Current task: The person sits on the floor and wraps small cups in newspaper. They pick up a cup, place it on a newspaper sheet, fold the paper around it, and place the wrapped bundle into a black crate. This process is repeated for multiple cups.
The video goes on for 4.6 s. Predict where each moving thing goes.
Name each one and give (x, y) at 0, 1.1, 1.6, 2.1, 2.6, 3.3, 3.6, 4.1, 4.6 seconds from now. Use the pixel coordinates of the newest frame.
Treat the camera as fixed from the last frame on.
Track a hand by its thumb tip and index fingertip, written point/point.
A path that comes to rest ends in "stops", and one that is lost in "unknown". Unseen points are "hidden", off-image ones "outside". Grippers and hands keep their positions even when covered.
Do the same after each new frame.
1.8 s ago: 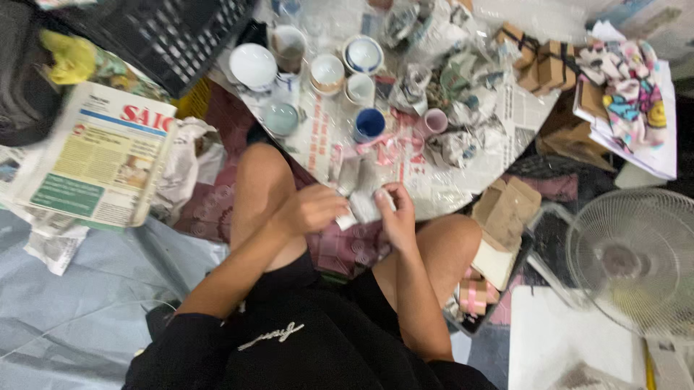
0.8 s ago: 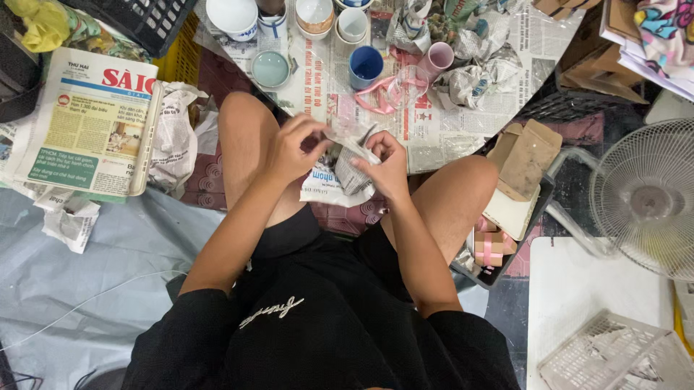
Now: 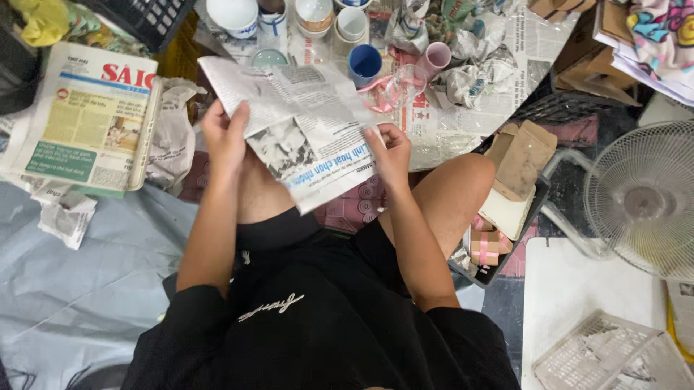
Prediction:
newspaper sheet with blue headline: (298, 128) (258, 176) (269, 155) (276, 164) (269, 160) (246, 164) (264, 192) (247, 202) (241, 169)
shallow white bowl: (232, 10) (232, 10) (232, 10) (232, 10) (226, 10) (222, 16) (235, 45) (239, 103) (236, 175)
left hand: (245, 104)/(243, 97) (282, 169)/(251, 131) (304, 167)/(300, 133) (308, 171)/(306, 155) (299, 164)/(299, 146) (206, 97)/(203, 79) (254, 160)/(223, 137) (224, 177)/(218, 175) (187, 168)/(184, 160)
right hand: (367, 131)/(369, 134) (300, 180)/(303, 159) (322, 130)/(325, 103) (240, 70)/(229, 53) (228, 61)/(223, 39) (234, 73)/(226, 54) (245, 99)/(237, 84) (257, 146)/(251, 136) (255, 200)/(255, 199)

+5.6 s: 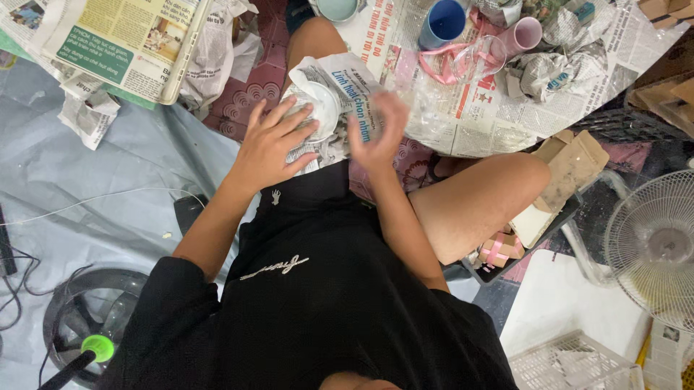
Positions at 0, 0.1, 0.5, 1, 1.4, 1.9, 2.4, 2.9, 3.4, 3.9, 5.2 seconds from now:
newspaper sheet with blue headline: (329, 114) (331, 111) (318, 120) (301, 134) (313, 134) (319, 136) (318, 138) (305, 134) (307, 123) (310, 116) (327, 117)
left hand: (315, 159)/(315, 127) (316, 159)/(318, 126) (315, 155)/(313, 133) (320, 107)/(315, 73) (316, 122)/(321, 96) (319, 128)/(321, 93) (313, 129)/(324, 95) (282, 141)/(300, 125) (285, 154)/(291, 148) (305, 118)/(302, 93) (302, 120)/(327, 106)
right hand: (351, 116)/(372, 98) (355, 98)/(400, 70) (347, 142)/(322, 121) (316, 161)/(312, 122) (321, 154)/(318, 117) (350, 130)/(353, 131) (337, 150)/(325, 123) (339, 152)/(318, 121) (322, 155)/(321, 127) (320, 141)/(322, 128) (340, 142)/(325, 129)

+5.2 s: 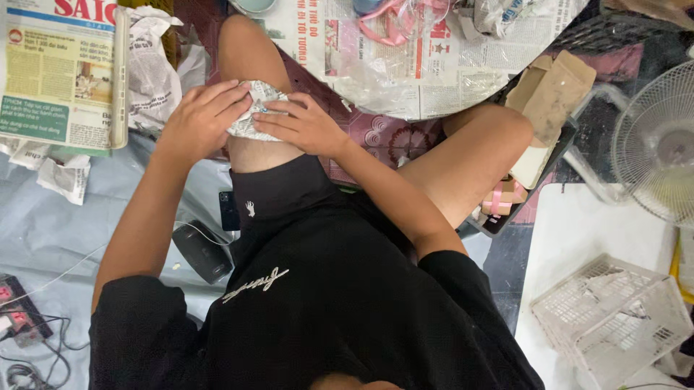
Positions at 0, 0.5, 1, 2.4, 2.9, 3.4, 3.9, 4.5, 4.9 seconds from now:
newspaper sheet with blue headline: (258, 110) (411, 100) (443, 81) (449, 70) stops
newspaper strip with blue headline and photo: hidden hidden hidden hidden hidden hidden hidden (350, 113) (362, 123)
left hand: (230, 122)/(248, 100) (398, 104)/(394, 113) (426, 77)/(430, 81) outside outside outside unknown
right hand: (278, 133)/(255, 124) (434, 93)/(451, 59) (437, 93)/(474, 52) (270, 121)/(271, 86) (240, 102)/(235, 56) (237, 112)/(231, 67) (252, 124)/(246, 84) (365, 130)/(364, 116) (387, 136)/(389, 136)

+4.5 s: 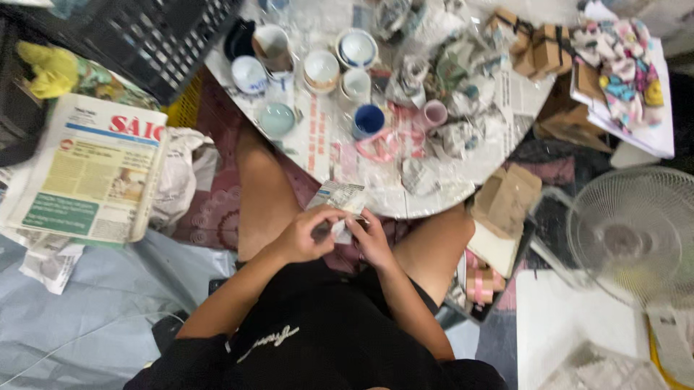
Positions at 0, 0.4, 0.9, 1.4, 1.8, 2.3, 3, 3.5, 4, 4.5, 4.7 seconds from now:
newspaper strip with blue headline and photo: (337, 206) (347, 214) (342, 221) (345, 228) (292, 241) (240, 228) (255, 209) (253, 206) (253, 214) (241, 208) (253, 209)
tan cup with white interior: (321, 68) (321, 68) (321, 68) (321, 68) (321, 68) (321, 68) (321, 68) (304, 63) (258, 99) (258, 193) (252, 205)
left hand: (333, 233)/(344, 212) (308, 222)/(301, 202) (342, 254)/(338, 228) (330, 231)/(329, 218) (241, 210)/(235, 207) (279, 240)/(271, 208) (293, 225)/(293, 194) (291, 222)/(292, 196) (296, 229)/(293, 205) (248, 236)/(236, 226) (189, 207)/(168, 195)
right hand: (349, 220)/(347, 208) (368, 225)/(370, 225) (365, 229)/(373, 232) (357, 231)/(364, 232) (359, 211)/(366, 211) (287, 188)/(296, 177) (287, 95)/(290, 88) (293, 89)/(292, 82) (267, 136)/(271, 127) (265, 220)/(274, 214) (261, 234)/(268, 225)

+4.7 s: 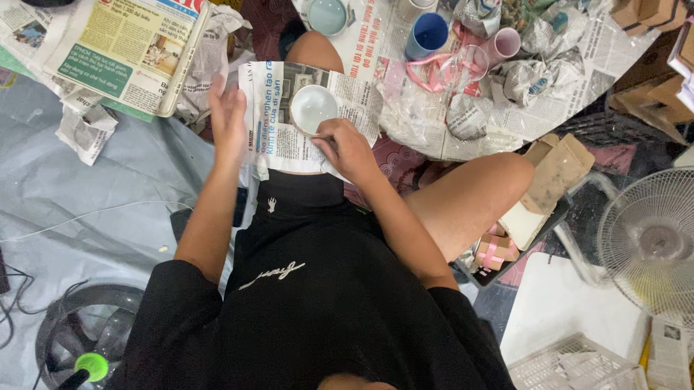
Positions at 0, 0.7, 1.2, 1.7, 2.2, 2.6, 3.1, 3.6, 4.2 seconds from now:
newspaper strip with blue headline and photo: (308, 119) (328, 117) (330, 121) (307, 131) (308, 137) (308, 131) stops
tan cup with white interior: (313, 109) (332, 115) (340, 120) hidden hidden hidden hidden hidden hidden
left hand: (248, 99)/(229, 82) (318, 152)/(316, 121) (322, 144)/(319, 123) (304, 112)/(310, 76) (316, 104)/(329, 98) (311, 97)/(321, 90) (312, 101)/(324, 96) (310, 96)/(322, 91) (305, 95)/(317, 85)
right hand: (315, 143)/(325, 134) (325, 141)/(326, 125) (359, 114)/(354, 104) (307, 151)/(318, 115) (307, 171)/(315, 121) (336, 154)/(321, 135) (327, 146)/(321, 134) (319, 149)/(323, 129) (301, 160)/(298, 135)

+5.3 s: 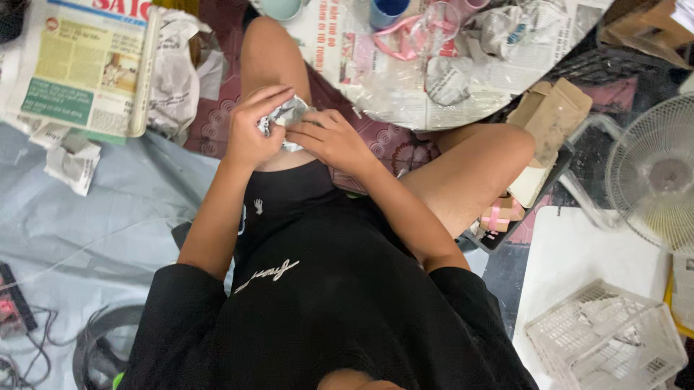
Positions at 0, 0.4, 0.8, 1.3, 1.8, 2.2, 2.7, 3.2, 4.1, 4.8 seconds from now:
newspaper strip with blue headline and photo: (284, 121) (329, 124) (451, 126) (448, 101) (463, 98) stops
folded newspaper piece: hidden hidden hidden hidden hidden hidden hidden hidden outside (377, 152)
left hand: (276, 122)/(290, 91) (336, 125)/(343, 89) (445, 129)/(438, 98) (452, 107)/(440, 84) (415, 135)/(427, 107) outside outside outside outside (362, 143)/(352, 143)
right hand: (305, 148)/(287, 134) (348, 151)/(347, 134) (477, 125)/(482, 116) (479, 103)/(482, 99) (470, 124)/(497, 109) (368, 125)/(390, 85) (298, 87)/(309, 38) (304, 59)/(312, 19) (313, 89)/(321, 51) (408, 152)/(413, 142)

